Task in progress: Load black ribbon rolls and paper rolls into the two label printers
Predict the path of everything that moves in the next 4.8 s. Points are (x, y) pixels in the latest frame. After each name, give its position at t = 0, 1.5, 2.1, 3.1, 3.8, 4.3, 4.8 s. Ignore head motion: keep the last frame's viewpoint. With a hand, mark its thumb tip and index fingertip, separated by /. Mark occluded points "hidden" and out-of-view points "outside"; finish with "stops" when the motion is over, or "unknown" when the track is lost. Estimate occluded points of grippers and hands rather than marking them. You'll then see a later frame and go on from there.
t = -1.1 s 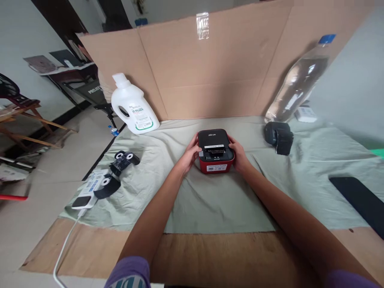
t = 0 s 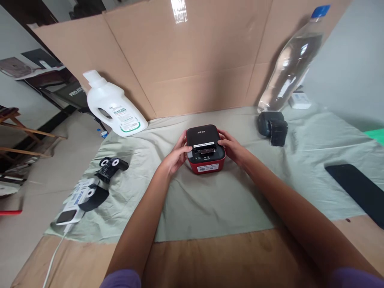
red and black label printer: (205, 149) (205, 149) (206, 149) (130, 136) stops
dark gray portable label printer: (271, 125) (271, 125) (271, 125) (271, 125) (271, 125) (270, 125) (215, 155)
left hand: (193, 148)/(188, 129) (192, 147)/(189, 130) (192, 149)/(188, 129) (115, 136)/(118, 131) (157, 152)/(161, 142) (215, 190)/(220, 177) (204, 182)/(203, 168)
right hand: (218, 142)/(214, 130) (219, 141)/(213, 133) (218, 141)/(213, 133) (136, 147)/(138, 124) (214, 147)/(213, 137) (259, 126)/(278, 115) (207, 159)/(220, 136)

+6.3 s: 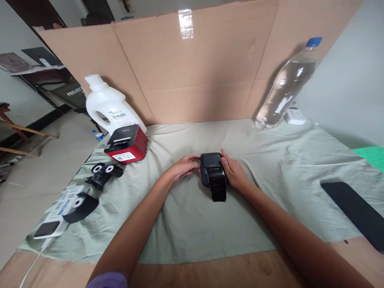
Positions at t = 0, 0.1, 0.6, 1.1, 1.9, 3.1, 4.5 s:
left hand: (199, 167)/(202, 159) (199, 167)/(202, 159) (200, 168)/(202, 160) (200, 168)/(202, 160) (200, 168)/(202, 158) (199, 161)/(201, 151) (208, 164)/(206, 161)

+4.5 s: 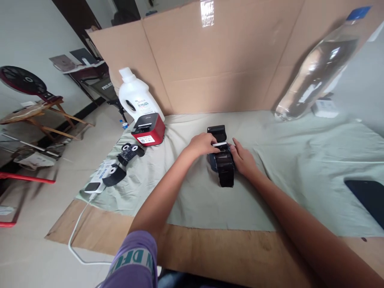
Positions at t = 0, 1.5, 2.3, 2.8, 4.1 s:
dark gray portable label printer: (220, 156) (225, 150) (217, 149) stops
white paper roll with black strip: (220, 145) (212, 139) (194, 154) stops
left hand: (219, 149)/(217, 147) (213, 140)/(214, 135) (192, 151)/(197, 145) (192, 150)/(194, 145) (199, 157)/(194, 144)
right hand: (231, 146)/(232, 139) (234, 145)/(231, 140) (209, 165)/(211, 169) (204, 171)/(208, 173) (204, 165)/(209, 172)

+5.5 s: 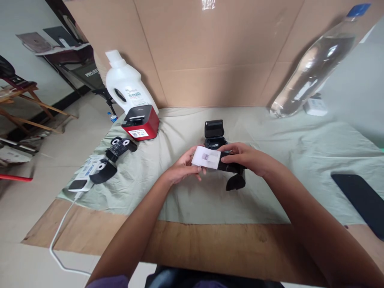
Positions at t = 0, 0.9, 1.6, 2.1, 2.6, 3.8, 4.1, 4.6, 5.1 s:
white paper roll with black strip: (203, 158) (195, 153) (192, 150) (198, 154) (204, 158) (201, 158) (203, 160) (207, 153) (206, 155)
left hand: (203, 170)/(205, 148) (181, 143)/(198, 150) (179, 140)/(193, 151) (185, 143)/(206, 150) (195, 148)/(207, 154) (195, 148)/(207, 154) (199, 149)/(207, 158) (206, 161)/(208, 166) (201, 157)/(198, 153)
right hand: (219, 162)/(213, 157) (205, 168)/(205, 169) (207, 162)/(213, 165) (199, 170)/(202, 172) (205, 162)/(207, 151) (203, 168)/(199, 147) (204, 163)/(199, 153) (211, 155)/(207, 151) (208, 156)/(203, 156)

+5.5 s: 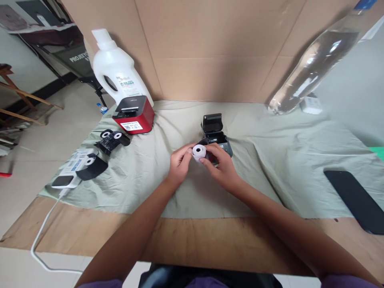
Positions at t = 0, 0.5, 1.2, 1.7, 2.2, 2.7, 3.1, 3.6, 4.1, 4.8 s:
white paper roll with black strip: (199, 153) (192, 150) (184, 155) (180, 154) (189, 160) (197, 167) (201, 160) (199, 155) (200, 155) (205, 150)
left hand: (194, 148)/(201, 149) (195, 146)/(194, 138) (171, 145)/(187, 148) (166, 145)/(182, 145) (201, 169)/(193, 154) (207, 187)/(208, 156) (205, 168)/(213, 146) (204, 159)/(205, 152) (206, 161)/(196, 141) (205, 155)/(199, 146)
right hand: (201, 158)/(199, 152) (209, 152)/(203, 140) (204, 155)/(210, 161) (203, 158)/(210, 161) (203, 163)/(210, 163) (205, 158)/(210, 161) (208, 154)/(211, 158) (219, 143)/(215, 141) (215, 152)/(209, 140) (206, 156)/(203, 148)

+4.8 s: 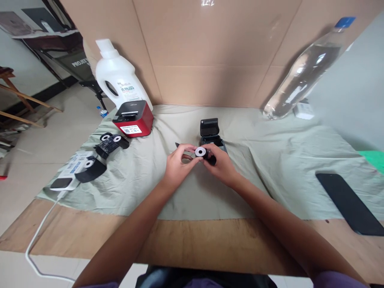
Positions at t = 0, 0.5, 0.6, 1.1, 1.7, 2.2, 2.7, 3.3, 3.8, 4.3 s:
white paper roll with black strip: (202, 153) (204, 152) (200, 154) (198, 157) (179, 146) (176, 146) (165, 143) (101, 146) hidden hidden
left hand: (201, 157)/(195, 149) (191, 149)/(195, 152) (192, 149)/(193, 148) (193, 160)/(196, 151) (182, 150)/(180, 138) (178, 146)/(177, 136) (168, 143)/(168, 138) (108, 146)/(108, 143) (115, 150)/(115, 145) (117, 149)/(110, 140)
right hand: (203, 159)/(200, 151) (203, 159)/(202, 147) (201, 161)/(200, 148) (199, 163)/(196, 152) (200, 169)/(191, 151) (196, 173)/(186, 157) stops

